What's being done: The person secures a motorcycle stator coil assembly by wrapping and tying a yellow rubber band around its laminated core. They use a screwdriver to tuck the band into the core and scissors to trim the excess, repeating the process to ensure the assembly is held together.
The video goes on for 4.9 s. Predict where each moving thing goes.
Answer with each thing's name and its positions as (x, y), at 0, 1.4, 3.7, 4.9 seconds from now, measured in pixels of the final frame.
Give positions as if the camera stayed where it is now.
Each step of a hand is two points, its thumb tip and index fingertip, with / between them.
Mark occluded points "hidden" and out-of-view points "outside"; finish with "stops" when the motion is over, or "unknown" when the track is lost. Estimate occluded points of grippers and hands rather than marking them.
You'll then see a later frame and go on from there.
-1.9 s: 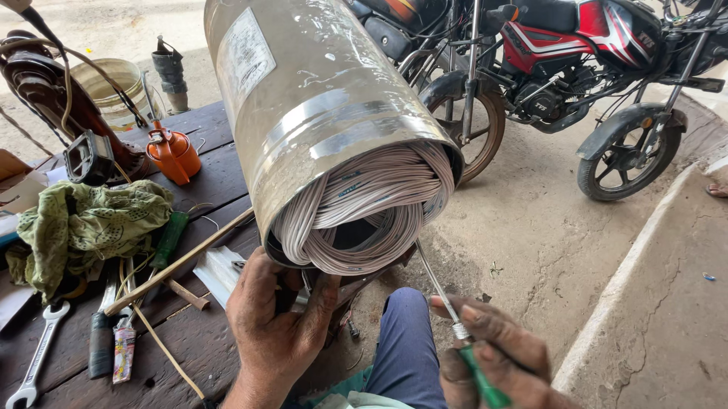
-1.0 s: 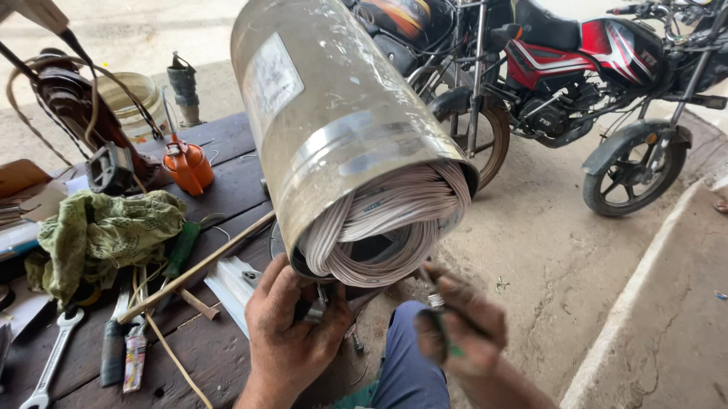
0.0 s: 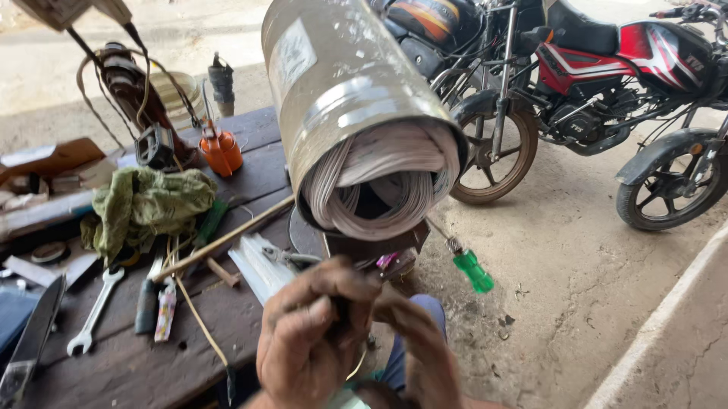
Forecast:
yellow tying band: (357, 364) (408, 345) (490, 345) hidden
left hand: (308, 308)/(369, 286) (427, 379)/(403, 317) outside (408, 312)/(389, 294)
right hand: (385, 381)/(406, 329) outside/(418, 336) (469, 376)/(485, 352) (406, 225)/(422, 210)

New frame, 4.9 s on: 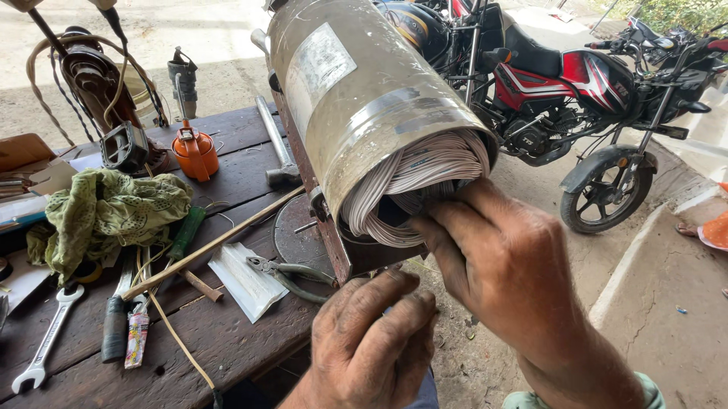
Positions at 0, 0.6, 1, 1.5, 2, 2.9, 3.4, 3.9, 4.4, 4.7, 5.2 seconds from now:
green-handled screwdriver: (469, 260) (469, 260) (478, 302) (534, 262) (540, 292) (343, 308) hidden hidden hidden hidden hidden
yellow tying band: hidden (443, 237) (466, 282) (415, 292) (402, 217) (342, 263) (299, 261) (368, 250) (437, 251) (454, 251) (450, 262)
left hand: (431, 315)/(419, 297) (413, 285)/(426, 240) (414, 253)/(409, 212) (406, 245)/(410, 210) (414, 250)/(418, 207) (328, 316)/(306, 291) (306, 250)/(291, 230) (404, 267)/(419, 246) (430, 276)/(450, 243) (432, 267)/(445, 242) (421, 281)/(432, 247)
right hand: (422, 230)/(438, 215) (430, 271)/(443, 234) (428, 291)/(434, 275) (492, 288)/(471, 297) (505, 320)/(489, 330) (336, 313)/(326, 301) (403, 266)/(410, 263) (408, 268)/(412, 253) (438, 267)/(437, 261) (445, 279)/(450, 273) (444, 283)/(447, 278)

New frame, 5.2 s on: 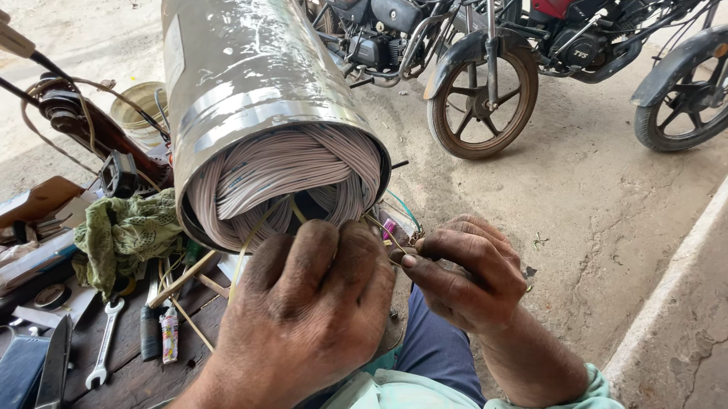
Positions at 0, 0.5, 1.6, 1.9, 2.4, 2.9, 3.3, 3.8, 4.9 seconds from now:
yellow tying band: (400, 250) (382, 248) (343, 252) (349, 246) (364, 230) (344, 249) (355, 252) (368, 237) (347, 230)
left hand: (358, 280)/(364, 242) (340, 272)/(363, 237) outside/(370, 403) (455, 348)/(443, 361) (383, 306)/(404, 305) outside/(441, 405) outside (529, 402)/(520, 385) (461, 389)/(436, 345)
right hand: (405, 271)/(407, 265) (412, 268)/(412, 267) (482, 251)/(455, 262) (427, 256)/(407, 268) (365, 328)/(376, 322) (439, 219)/(415, 221) (377, 231)/(384, 214) (378, 232)/(387, 220) (393, 311)/(402, 276)

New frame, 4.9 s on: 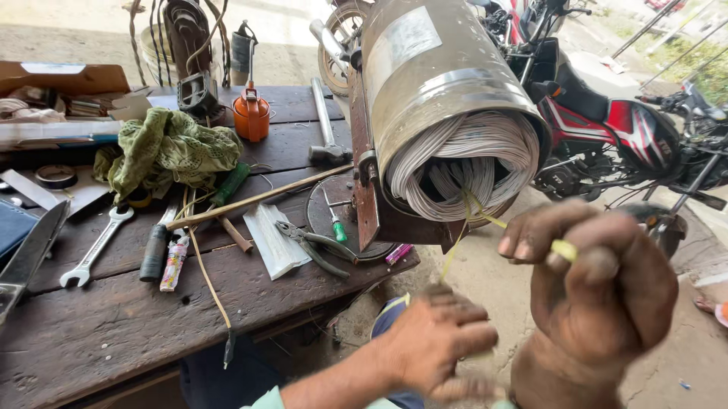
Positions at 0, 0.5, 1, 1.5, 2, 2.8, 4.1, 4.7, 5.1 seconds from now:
yellow tying band: (466, 224) (464, 227) (475, 226) (479, 246) (480, 256) (477, 237) (463, 227) (480, 299) (440, 228)
left hand: (491, 391)/(474, 350) outside/(486, 401) (459, 287)/(491, 253) (461, 295)/(492, 279) (439, 295)/(454, 280) (433, 289)/(456, 224) (462, 277)/(465, 250) (503, 275)/(511, 264) (426, 283)/(435, 269)
right hand: (609, 268)/(558, 262) (534, 317)/(501, 320) (459, 342)/(472, 334) (472, 376)/(483, 367) (490, 325)/(516, 274) (469, 278)/(487, 262) (525, 277)/(508, 282) (468, 315)/(459, 307) (467, 295)/(461, 289)

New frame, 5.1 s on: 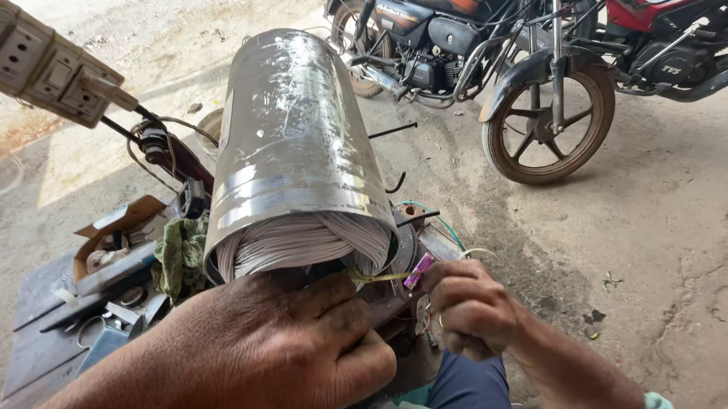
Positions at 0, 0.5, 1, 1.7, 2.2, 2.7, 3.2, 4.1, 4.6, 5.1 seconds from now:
yellow tying band: (378, 278) (401, 321) (384, 323) (380, 338) (375, 309) (356, 289) (375, 274) (361, 292) (372, 277) (371, 280)
left hand: (337, 370)/(339, 354) (372, 380)/(392, 335) (365, 375)/(378, 339) (356, 380)/(369, 350) (362, 356)/(350, 354) (367, 347)/(364, 345) (297, 356)/(307, 324) outside/(376, 373) (338, 397)/(362, 359) (337, 407)/(368, 370)
right hand: (446, 338)/(448, 325) outside (406, 351)/(406, 320) (404, 372)/(403, 343) (410, 310)/(404, 294) (403, 293)/(381, 276) (460, 245)/(448, 238) (399, 320)/(379, 303) (414, 311)/(400, 297) (432, 306)/(413, 293)

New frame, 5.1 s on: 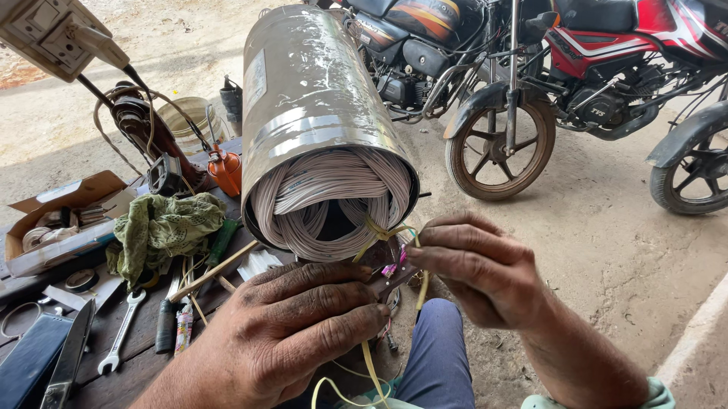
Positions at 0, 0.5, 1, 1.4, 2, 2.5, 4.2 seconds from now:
yellow tying band: (380, 239) (377, 246) (377, 240) (380, 261) (375, 256) (377, 240) (363, 361)
left hand: (348, 350)/(384, 309) (385, 357)/(436, 336) (380, 362)/(417, 333) (412, 339)/(427, 338) (391, 367)/(401, 363) (351, 373)/(344, 348) unknown
right hand: (428, 269)/(414, 254) (431, 267)/(417, 266) (417, 255)/(417, 244) (456, 249)/(431, 257) (433, 252)/(427, 263) (446, 281)/(453, 273) (280, 355)/(277, 345)

